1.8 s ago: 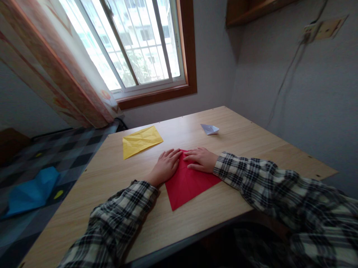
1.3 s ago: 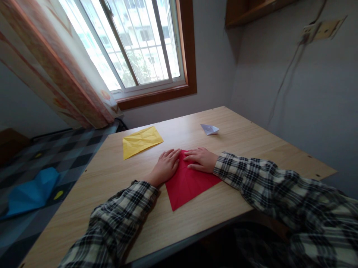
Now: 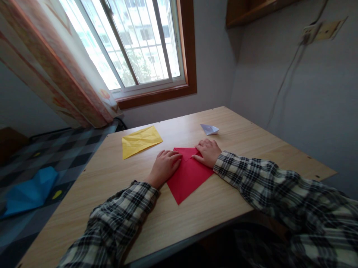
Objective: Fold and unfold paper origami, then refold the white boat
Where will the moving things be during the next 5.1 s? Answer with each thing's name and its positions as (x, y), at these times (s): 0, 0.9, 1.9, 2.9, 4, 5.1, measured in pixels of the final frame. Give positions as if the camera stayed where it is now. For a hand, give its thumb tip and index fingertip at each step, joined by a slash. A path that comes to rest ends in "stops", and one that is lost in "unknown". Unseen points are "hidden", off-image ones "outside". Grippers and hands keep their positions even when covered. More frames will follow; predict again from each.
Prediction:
red origami paper: (187, 174) (189, 175) (194, 183) stops
left hand: (181, 159)/(184, 157) (182, 161)/(186, 158) (185, 166)/(192, 163) (185, 166)/(192, 162) (185, 166)/(190, 163) (186, 166)/(193, 160)
right hand: (191, 156)/(196, 149) (192, 151)/(195, 152) (197, 139)/(192, 152) (193, 150)/(190, 154) (192, 157)/(191, 162) (192, 158)/(191, 162)

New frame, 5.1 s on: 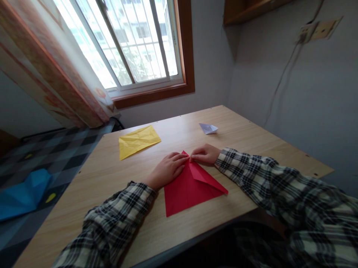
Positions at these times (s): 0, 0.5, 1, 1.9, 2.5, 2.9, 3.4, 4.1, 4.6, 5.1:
red origami paper: (192, 185) (192, 185) (193, 185) (192, 184) (187, 178) (187, 177) (186, 176) (180, 170) (172, 165) (172, 165)
left hand: (185, 166)/(192, 160) (185, 166)/(190, 159) (185, 167)/(188, 158) (184, 166)/(188, 157) (181, 161)/(185, 157) (180, 162)/(185, 159) (185, 165)/(186, 157) (183, 163)/(180, 152) (176, 159)/(173, 149) (175, 159)/(172, 149)

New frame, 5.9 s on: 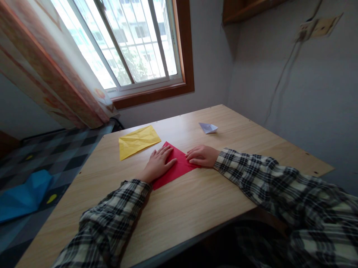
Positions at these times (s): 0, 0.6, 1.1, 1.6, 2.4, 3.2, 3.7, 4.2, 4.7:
red origami paper: (173, 166) (178, 169) (181, 173) (182, 175) (181, 168) (182, 169) (183, 170) (184, 171) (181, 169)
left hand: (176, 160)/(173, 149) (181, 163)/(180, 152) (185, 168)/(185, 154) (186, 168)/(185, 154) (176, 157)/(173, 149) (177, 159)/(180, 155) (177, 161)/(179, 159) (176, 161)/(182, 154) (172, 159)/(175, 158)

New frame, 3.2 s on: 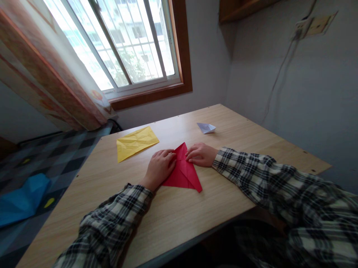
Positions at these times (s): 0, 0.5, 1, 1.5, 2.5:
left hand: (176, 160)/(178, 156) (175, 162)/(177, 160) (175, 162)/(180, 155) (170, 160)/(174, 159) (177, 165)/(179, 163)

